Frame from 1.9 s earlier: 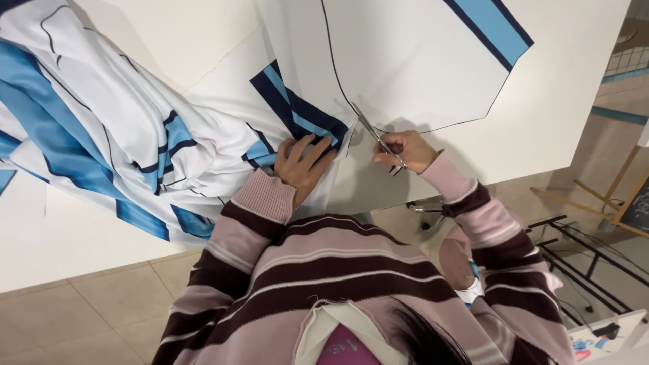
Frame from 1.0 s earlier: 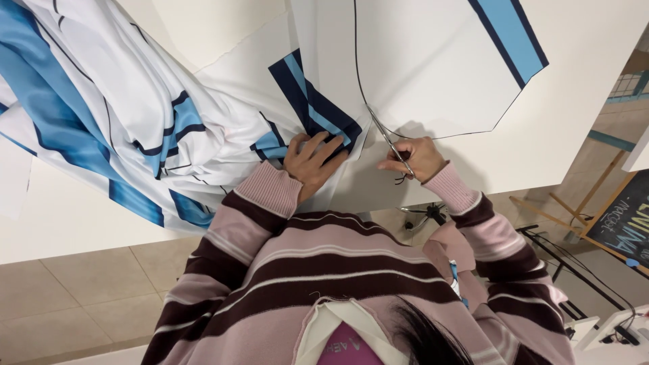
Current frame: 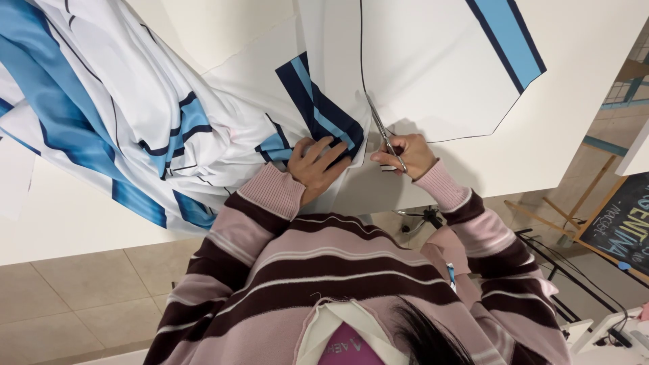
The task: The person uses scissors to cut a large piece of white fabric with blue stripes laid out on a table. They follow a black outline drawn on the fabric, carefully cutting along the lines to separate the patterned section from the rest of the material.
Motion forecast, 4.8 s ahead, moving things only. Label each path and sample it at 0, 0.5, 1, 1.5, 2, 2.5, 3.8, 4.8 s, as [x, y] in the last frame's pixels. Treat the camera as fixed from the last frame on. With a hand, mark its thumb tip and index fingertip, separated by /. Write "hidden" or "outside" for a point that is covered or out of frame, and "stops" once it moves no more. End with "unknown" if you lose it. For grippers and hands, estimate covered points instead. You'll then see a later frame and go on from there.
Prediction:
metal scissors: [385, 135] [383, 132] [380, 125] [379, 124] [375, 111] [374, 113] [375, 112] [385, 161]
large white fabric with blue stripes: [154, 120] [155, 118] [153, 117] [153, 115] [152, 114] [151, 112] [144, 107] [139, 119]
left hand: [339, 162]/[345, 156] [340, 163]/[345, 158] [340, 164]/[345, 159] [340, 164]/[345, 158] [340, 165]/[345, 159] [339, 164]/[346, 158] [346, 164]/[347, 147] [323, 155]/[322, 105]
right hand: [374, 157]/[382, 161] [371, 153]/[378, 159] [364, 143]/[373, 150] [363, 143]/[371, 150] [356, 127]/[363, 136] [355, 130]/[365, 141] [363, 128]/[366, 131] [380, 166]/[382, 159]

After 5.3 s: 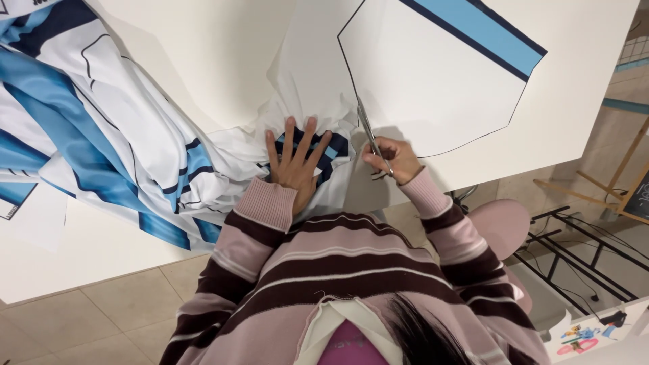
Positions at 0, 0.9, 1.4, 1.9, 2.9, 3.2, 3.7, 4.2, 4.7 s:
metal scissors: [372, 142] [372, 133] [368, 120] [369, 121] [368, 110] [369, 110] [369, 99] [371, 92] [369, 84]
left hand: [308, 169]/[326, 132] [319, 172]/[332, 146] [322, 175]/[333, 148] [328, 170]/[333, 146] stops
right hand: [364, 159]/[365, 157] [357, 153]/[367, 157] [353, 139]/[360, 146] [354, 139]/[364, 147] [351, 128]/[363, 136] [353, 129]/[363, 136] [351, 117]/[360, 125] [355, 113]/[363, 121] [353, 105]/[364, 114]

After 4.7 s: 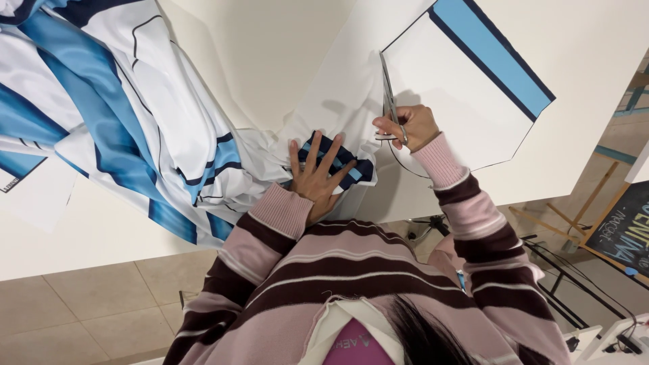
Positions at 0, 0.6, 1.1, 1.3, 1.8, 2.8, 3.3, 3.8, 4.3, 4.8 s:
metal scissors: [391, 103] [389, 88] [392, 92] [437, 103] [509, 156] [413, 204] [395, 182] [399, 181] [403, 183] [407, 173]
large white fabric with blue stripes: [186, 144] [185, 143] [183, 137] [174, 134] [176, 162] [215, 163] [219, 161] [220, 156] [214, 156] [205, 158]
white sleeve panel with blue band: [464, 87] [464, 87] [464, 87] [464, 87] [487, 131] [494, 144] stops
left hand: [342, 183]/[353, 163] [342, 184]/[353, 163] [312, 171]/[312, 146] [257, 153]/[253, 129] [341, 241]/[356, 220] [381, 185]/[417, 147] [383, 184]/[409, 137] [386, 185]/[408, 136] [386, 185]/[408, 137] [382, 188]/[407, 138]
right hand: [375, 122]/[383, 131] [373, 106]/[379, 116] [377, 113]/[385, 119] [418, 124]/[436, 111] [480, 163]/[525, 145] [408, 205]/[406, 201] [386, 195]/[382, 196] [385, 190]/[385, 196] [386, 192]/[388, 201] [394, 182]/[389, 190]

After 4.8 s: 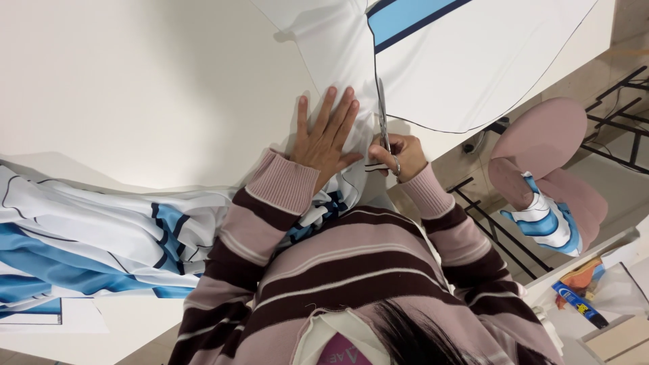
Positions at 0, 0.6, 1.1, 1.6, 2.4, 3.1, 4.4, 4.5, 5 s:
metal scissors: [384, 131] [387, 132] [386, 117] [387, 117] [386, 105] [387, 89] [559, 80] [528, 103] [408, 128]
large white fabric with blue stripes: [154, 231] [154, 230] [152, 230] [152, 231] [150, 232] [149, 232] [234, 267] [243, 259] [248, 250]
white sleeve panel with blue band: [474, 51] [474, 51] [474, 51] [474, 51] [474, 51] [474, 51] [494, 76] [497, 94] [497, 94]
left hand: [361, 161]/[354, 101] [361, 160]/[355, 100] [361, 158]/[355, 100] [363, 158]/[357, 101] [362, 159]/[357, 102] [363, 160]/[359, 104] [381, 169]/[383, 125] [378, 162]/[378, 124] [368, 145]/[374, 135]
right hand: [371, 149]/[373, 157] [371, 151]/[377, 160] [369, 135]/[374, 143] [370, 135]/[375, 144] [369, 124]/[376, 135] [371, 106]/[377, 120] [514, 90]/[562, 63] [492, 112]/[511, 96] [412, 148]/[408, 148]

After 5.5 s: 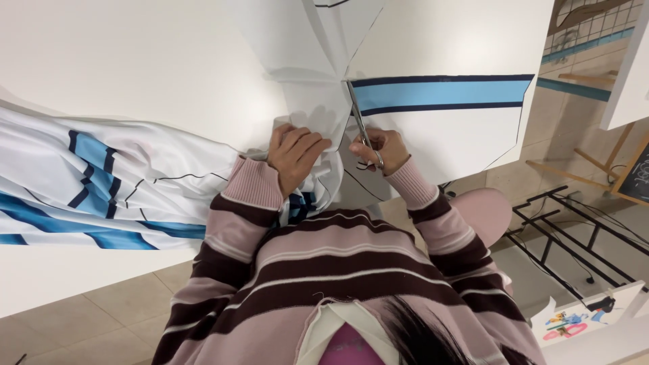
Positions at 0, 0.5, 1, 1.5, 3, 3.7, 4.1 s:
metal scissors: [362, 129] [362, 128] [362, 119] [432, 133] [489, 250] [448, 323] [512, 122]
large white fabric with blue stripes: [132, 182] [126, 178] [127, 181] [142, 185] [231, 171] [231, 171] [299, 91]
white sleeve panel with blue band: [434, 135] [434, 135] [434, 135] [434, 135] [448, 218] [460, 299] hidden
left hand: [316, 152]/[326, 139] [316, 146]/[323, 136] [315, 150]/[326, 138] [310, 150]/[316, 140] [365, 156]/[379, 135] [417, 149]/[431, 128] [398, 105]/[404, 76]
right hand: [352, 148]/[357, 152] [350, 148]/[359, 154] [350, 139]/[357, 146] [422, 132]/[431, 123] [477, 242]/[485, 241] [442, 309]/[448, 320] [497, 130]/[510, 117]

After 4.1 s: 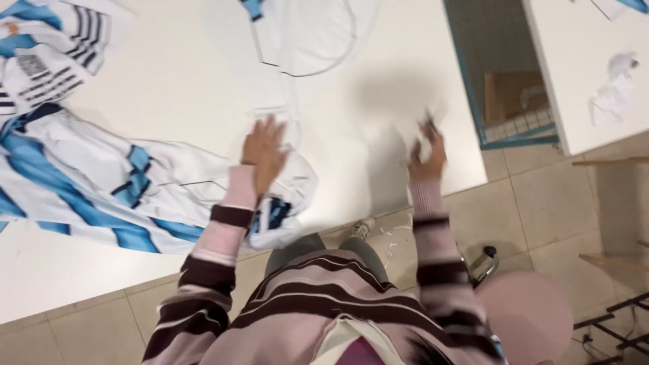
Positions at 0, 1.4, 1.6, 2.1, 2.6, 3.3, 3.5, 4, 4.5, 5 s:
metal scissors: [430, 130] [354, 125] [345, 117] [325, 107] [331, 97] [314, 86] [317, 83] [312, 78] stops
large white fabric with blue stripes: [142, 177] [92, 202] [81, 200] [115, 183] [103, 191] [68, 196] [65, 198] [48, 198] [47, 202] [45, 205]
left hand: [288, 151]/[284, 122] [262, 153]/[248, 115] [310, 154]/[288, 120] [303, 120]/[275, 101] [310, 118]/[282, 101] [303, 114]/[289, 104] [303, 114]/[290, 104] stops
right hand: [419, 142]/[425, 125] [357, 142]/[357, 130] [347, 140]/[351, 132] [328, 126]/[335, 121] [338, 123]/[351, 115] [320, 113]/[334, 104] [328, 111]/[341, 100] [322, 105]/[334, 96] stops

